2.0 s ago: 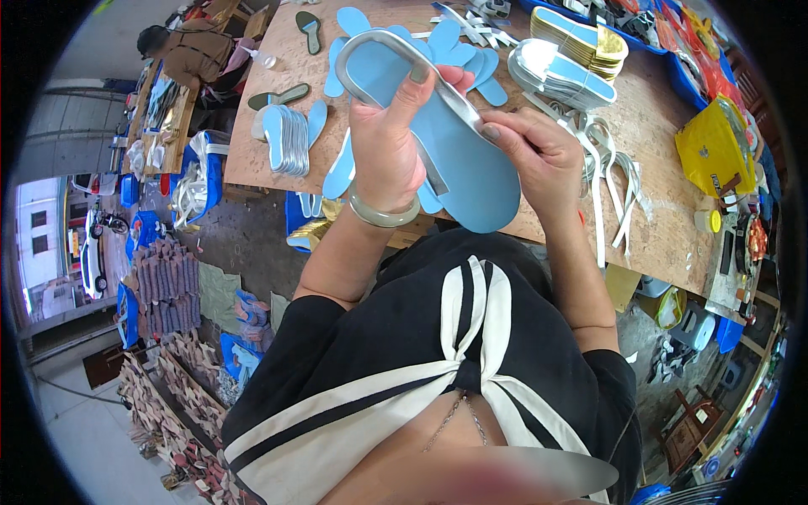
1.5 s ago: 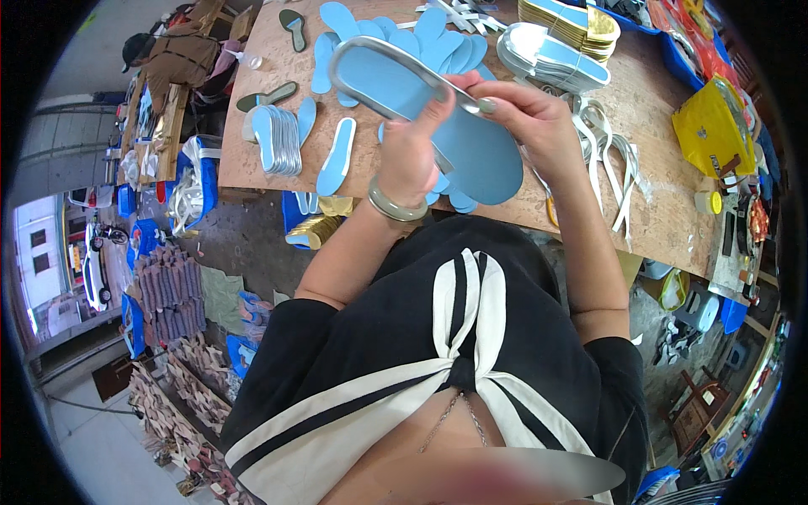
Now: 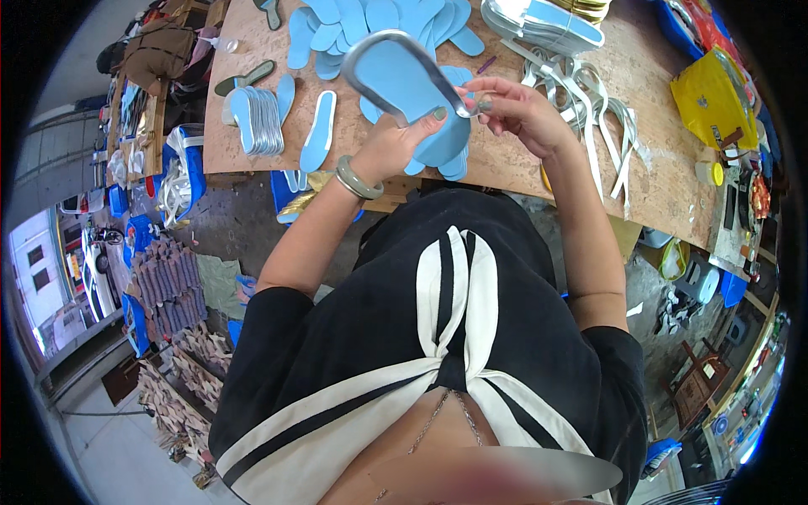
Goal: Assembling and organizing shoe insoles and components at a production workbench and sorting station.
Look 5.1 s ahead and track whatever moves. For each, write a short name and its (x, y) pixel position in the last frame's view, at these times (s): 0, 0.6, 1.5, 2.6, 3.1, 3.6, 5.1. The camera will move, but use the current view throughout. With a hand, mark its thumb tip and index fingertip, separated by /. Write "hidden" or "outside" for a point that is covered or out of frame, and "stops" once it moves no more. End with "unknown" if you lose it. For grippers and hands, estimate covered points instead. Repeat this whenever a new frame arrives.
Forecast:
blue insole with silver edging: (410, 98) (403, 117) (480, 212) (431, 142) (402, 143) (385, 100) (317, 127)
orange-handled scissors: (545, 177) (547, 165) (512, 200) (539, 144) stops
left hand: (443, 113)/(458, 95) (418, 102)/(433, 87) (483, 179)/(487, 148) (401, 95)/(430, 96) (360, 64)/(392, 80) (324, 83)/(379, 51) (336, 114)/(305, 105)
right hand: (485, 105)/(468, 90) (551, 172)/(558, 150) (486, 223)/(510, 176) (468, 148)/(464, 151) (394, 67)/(383, 55) (430, 144)/(427, 98) (519, 179)/(524, 174)

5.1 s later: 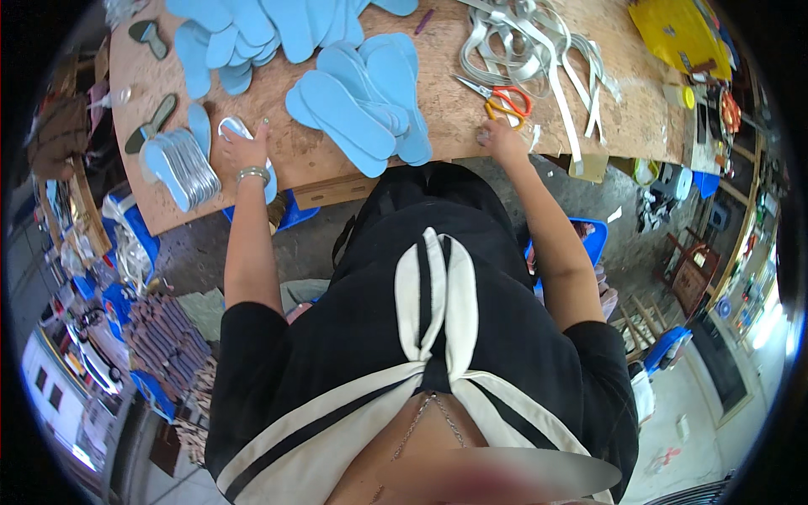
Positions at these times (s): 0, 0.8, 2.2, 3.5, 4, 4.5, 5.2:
long silver trim strip: (564, 107) (572, 110) (268, 83) (399, 136) (384, 111) (269, 61) (414, 105)
clear backing film strip: hidden hidden (647, 89) (559, 112) (611, 118) (633, 253) (592, 240)
left hand: (262, 124)/(224, 129) (451, 153)/(458, 131) (184, 180)/(191, 177) (456, 125)/(446, 117) (263, 145)/(254, 141) (137, 106)/(132, 122) (455, 56)/(445, 75)
right hand: (484, 137)/(488, 130) (576, 141)/(577, 139) (705, 148)/(704, 137) (474, 116)/(474, 108) (680, 170)/(685, 163) (685, 336)/(683, 331) (524, 218)/(519, 218)

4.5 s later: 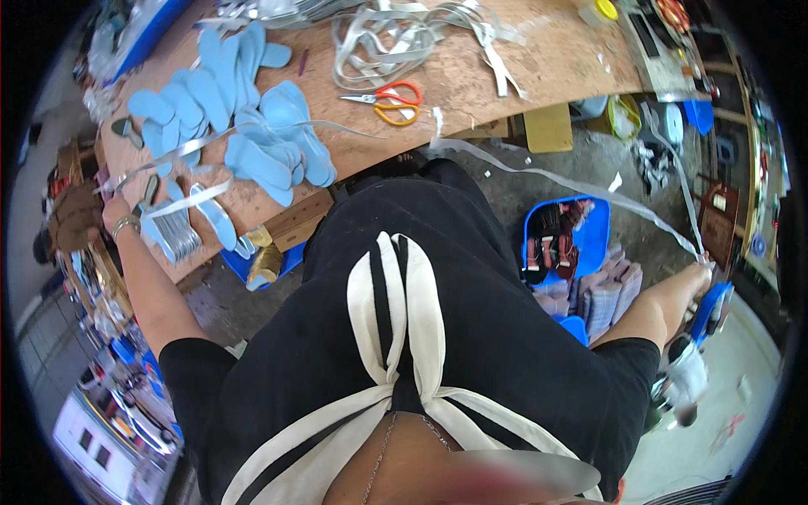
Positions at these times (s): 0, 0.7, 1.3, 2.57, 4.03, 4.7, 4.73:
long silver trim strip: (202, 143) (249, 138) (280, 110) (259, 181) (339, 141) (259, 171) (256, 167)
clear backing film strip: (619, 202) (556, 202) hidden hidden hidden hidden hidden
light blue insole: hidden hidden hidden (213, 200) (232, 177) (207, 150) (206, 143)
left hand: (110, 203)/(111, 215) (198, 107)/(204, 120) (358, 129)/(320, 145) (233, 215)/(224, 196) (245, 191)/(233, 175) (257, 227)/(219, 204) (272, 231)/(231, 203)
right hand: (706, 266)/(702, 262) (471, 206)/(467, 208) (393, 161)/(373, 85) (364, 86)/(351, 66) (270, 214)/(270, 212) (228, 151)/(229, 153) (223, 147)/(225, 147)

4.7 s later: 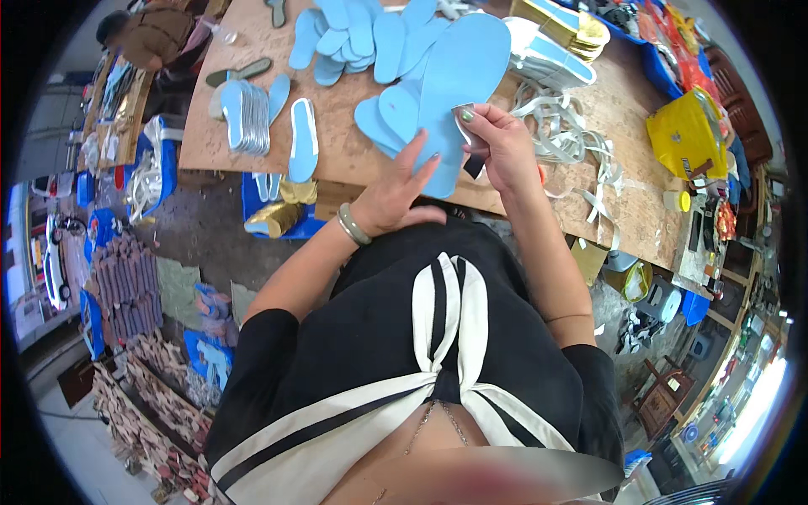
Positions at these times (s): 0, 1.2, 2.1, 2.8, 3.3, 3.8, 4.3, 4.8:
long silver trim strip: (473, 149) (534, 108) (481, 85) (503, 147) (491, 123) (481, 92) (468, 99) (448, 98)
light blue insole: (454, 95) (474, 61) (431, 72) (466, 83) (473, 67) (407, 41) (391, 56) (350, 50)
left hand: (438, 201)/(443, 154) (469, 53)/(476, 28) (438, 63)/(486, 39) (468, 91)/(489, 75) (467, 101)/(487, 91) (444, 76)/(483, 61) (473, 96)/(467, 72) (420, 78)/(428, 60)
right hand: (468, 112)/(462, 112) (546, 68)/(535, 61) (499, 98)/(491, 83) (495, 117)/(489, 112) (501, 67)/(486, 60) (516, 120)/(516, 97) (485, 129)/(479, 114) (492, 133)/(484, 122)

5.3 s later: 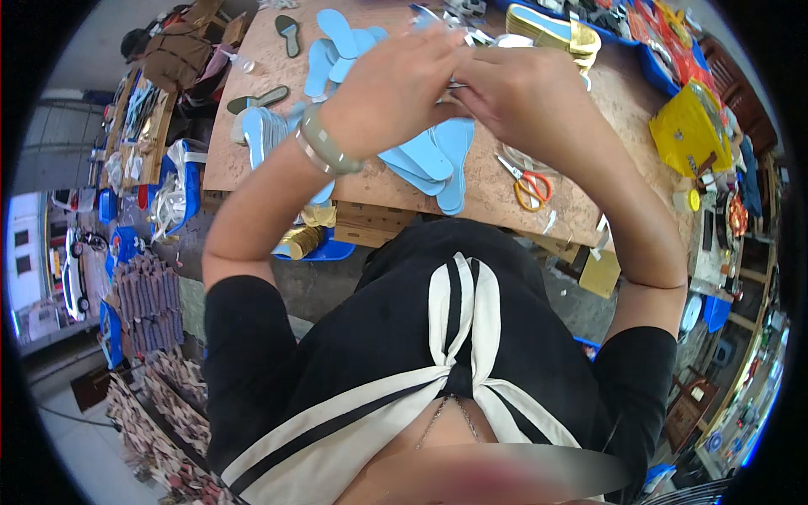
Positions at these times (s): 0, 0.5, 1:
long silver trim strip: (454, 86) (565, 88) (514, 74)
light blue insole: (423, 25) (436, 146) (472, 143)
left hand: (457, 84)/(451, 42) (496, 114)/(501, 107) (488, 90)/(501, 79)
right hand: (465, 95)/(469, 81) (524, 17)/outside (531, 64)/(529, 40)

